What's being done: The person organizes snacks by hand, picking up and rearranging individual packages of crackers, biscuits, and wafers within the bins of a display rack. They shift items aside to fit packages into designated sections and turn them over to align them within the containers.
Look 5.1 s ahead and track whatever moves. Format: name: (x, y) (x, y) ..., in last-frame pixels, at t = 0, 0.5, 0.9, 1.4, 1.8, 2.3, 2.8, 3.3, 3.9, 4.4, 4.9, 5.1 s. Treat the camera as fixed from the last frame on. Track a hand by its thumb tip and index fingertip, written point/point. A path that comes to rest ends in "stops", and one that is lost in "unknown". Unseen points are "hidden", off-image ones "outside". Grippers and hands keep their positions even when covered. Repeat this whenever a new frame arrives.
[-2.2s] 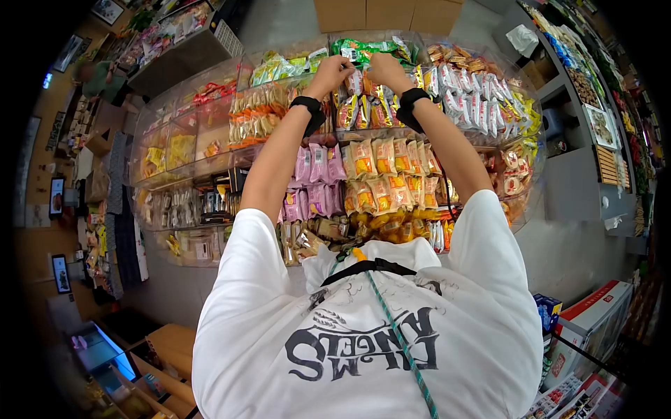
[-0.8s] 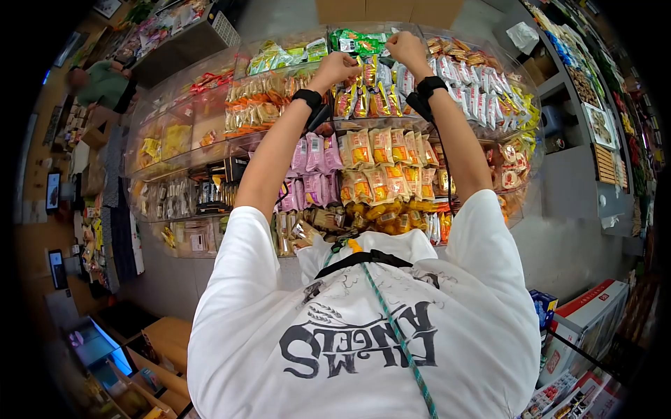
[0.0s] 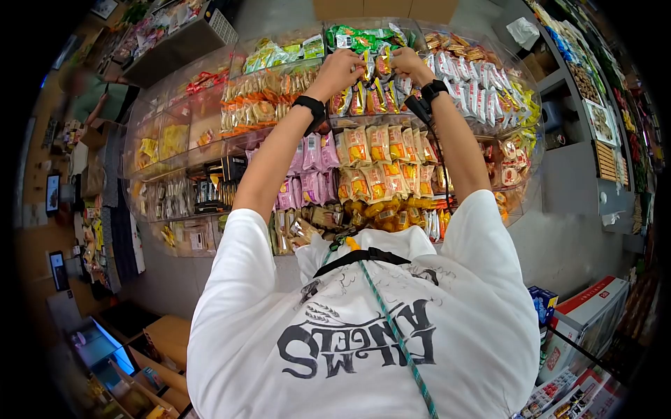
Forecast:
silver and yellow snack packet: (401, 75) (401, 75) (411, 55) (406, 61) (406, 62) (413, 52) (408, 51) (392, 68) hidden hidden (403, 70) (403, 70)
left hand: (362, 68)/(365, 60) (367, 51)/(376, 41) (375, 56)/(384, 53) (376, 74)/(384, 73) (375, 73)/(380, 71) (392, 56)/(389, 44) (406, 56)/(400, 51) (377, 68)/(384, 65) (398, 78)/(412, 59) (405, 88)/(407, 87) (397, 89)/(397, 89) (401, 83)/(399, 83)
right hand: (390, 61)/(392, 51) (422, 41)/(425, 39) (416, 50)/(423, 52) (412, 71)/(410, 67) (408, 77)/(412, 78) (423, 44)/(421, 44) (401, 46)/(406, 57) (400, 54)/(407, 58) (411, 68)/(417, 67) (410, 94)/(427, 86) (426, 93)/(444, 81) (434, 94)/(450, 81)

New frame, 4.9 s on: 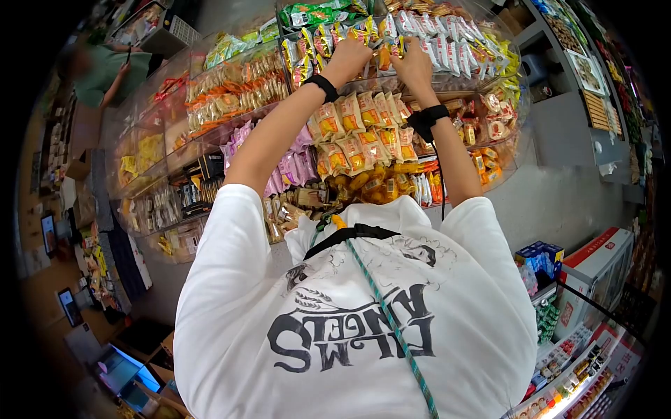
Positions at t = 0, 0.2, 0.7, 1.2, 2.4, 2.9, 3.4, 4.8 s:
silver and yellow snack packet: (367, 66) (365, 63) (365, 60) (346, 38) (329, 78) (330, 57) hidden (391, 51)
left hand: (359, 54)/(359, 54) (362, 47)/(359, 47) (364, 42)/(359, 40) (336, 22)/(334, 23) (349, 50)/(354, 46) (320, 30)/(323, 27) (366, 69)/(370, 66) (369, 49)/(371, 57)
right hand: (390, 53)/(408, 38) (398, 52)/(413, 37) (388, 54)/(395, 39) (384, 54)/(388, 37) (370, 53)/(381, 49) (380, 19)/(384, 15) (386, 58)/(392, 52) (390, 63)/(405, 53)

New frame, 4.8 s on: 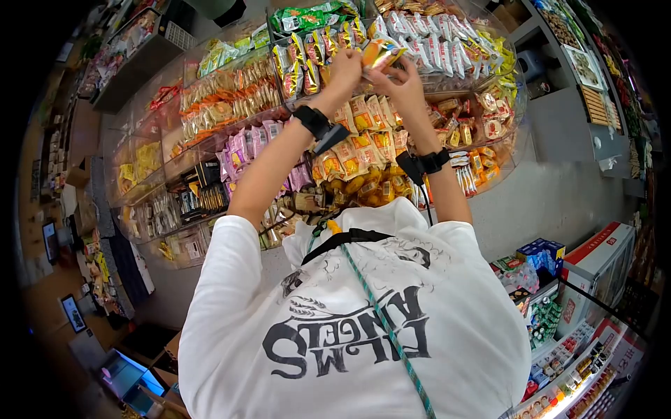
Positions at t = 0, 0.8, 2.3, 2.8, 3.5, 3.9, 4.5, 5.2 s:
left hand: (359, 53)/(361, 60) (328, 74)/(328, 61) (410, 60)/(415, 50) (434, 71)/(430, 39) (408, 68)/(424, 49) (435, 67)/(430, 46) (478, 69)/(477, 57) (483, 69)/(492, 63)
right hand: (380, 68)/(395, 55) (387, 57)/(392, 55) (483, 92)/(481, 88) (479, 81)/(480, 69) (468, 66)/(463, 54) (456, 65)/(451, 51) (507, 54)/(505, 44) (508, 49)/(507, 40)

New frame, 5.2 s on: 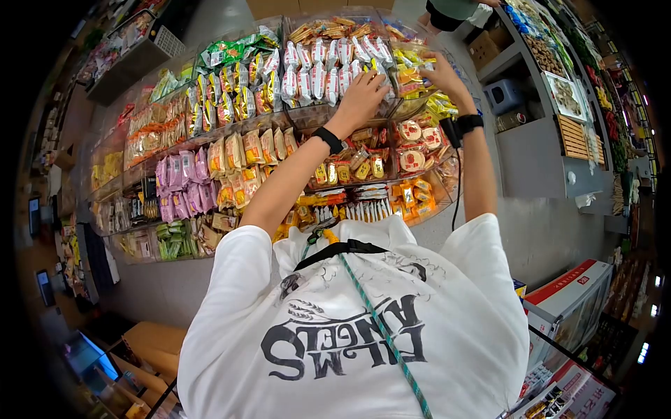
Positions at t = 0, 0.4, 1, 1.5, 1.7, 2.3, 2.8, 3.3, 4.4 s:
white and orange cake packet: hidden hidden hidden (357, 79) (356, 78) (361, 58) (412, 40) (373, 60) (346, 78)
left hand: (375, 94)/(385, 85) (374, 95)/(377, 83) (369, 97)/(374, 92) (352, 94)/(349, 82) (345, 97)/(338, 87) (361, 65)/(353, 58) (384, 103)/(356, 85) (378, 104)/(375, 77) (346, 85)/(335, 84)
right hand: (419, 66)/(423, 56) (385, 58)/(393, 55) (378, 57)/(393, 49) (365, 84)/(359, 76) (366, 82)/(364, 76) (372, 38)/(374, 39) (409, 48)/(420, 40) (372, 45)/(384, 33) (351, 75)/(348, 60)

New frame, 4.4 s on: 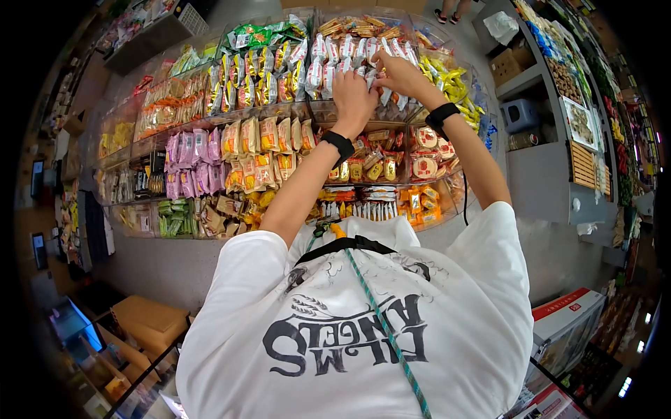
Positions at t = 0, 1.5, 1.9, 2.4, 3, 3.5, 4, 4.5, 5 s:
white and orange cake packet: (372, 78) (374, 78) (373, 79) (370, 74) (387, 83) (389, 67) hidden hidden hidden
white and orange cake packet: hidden (358, 76) (355, 81) (348, 79) (348, 79) (350, 79) (352, 80) (348, 78) (344, 75)
white and orange cake packet: (328, 81) (328, 81) (328, 81) (326, 72) (368, 82) (348, 74) (331, 58) (350, 54) (337, 76)
left hand: (372, 84)/(361, 82) (356, 84)/(347, 82) (346, 79)/(342, 91) (312, 78)/(318, 89) (361, 89)/(367, 98) (343, 83)/(352, 64) (334, 65)/(332, 44) (343, 62)/(339, 39) (317, 84)/(327, 79)
right hand: (378, 75)/(377, 60) (385, 79)/(369, 62) (384, 79)/(364, 62) (379, 82)/(365, 70) (374, 103)/(387, 55) (380, 79)/(389, 44) (363, 86)/(359, 64) (344, 73)/(350, 31) (339, 84)/(335, 59)

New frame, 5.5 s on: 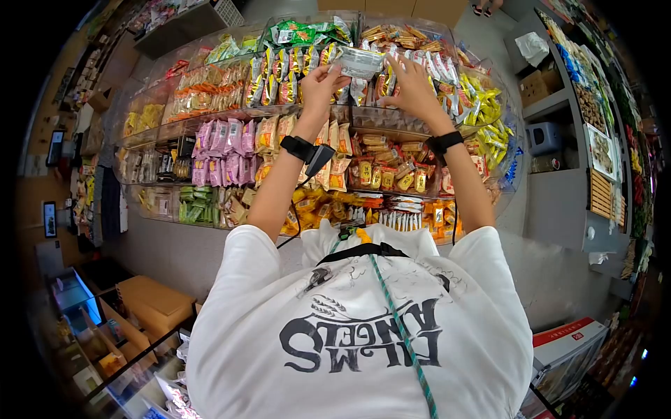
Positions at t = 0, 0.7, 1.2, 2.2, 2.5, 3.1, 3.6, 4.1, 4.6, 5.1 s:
white and orange cake packet: (386, 82) (394, 87) (399, 91) stops
white and orange cake packet: (360, 63) (383, 95) (410, 41) (364, 83) (363, 85) (368, 83) (362, 83) stops
left hand: (338, 63)/(340, 64) (358, 76)/(365, 69) (369, 81)/(353, 78) (353, 91)/(351, 96) (356, 95)/(348, 89) (371, 97)/(368, 68) (440, 123)/(452, 88) (437, 110)/(450, 103) (443, 116)/(454, 105) (369, 61)/(379, 37)
right hand: (383, 94)/(387, 55) (389, 90)/(383, 77) (417, 39)/(425, 28) (377, 72)/(382, 69) (381, 67)/(380, 54) (435, 110)/(436, 76) (453, 111)/(453, 84) (458, 103)/(459, 85) (454, 110)/(456, 94) (391, 54)/(385, 38)

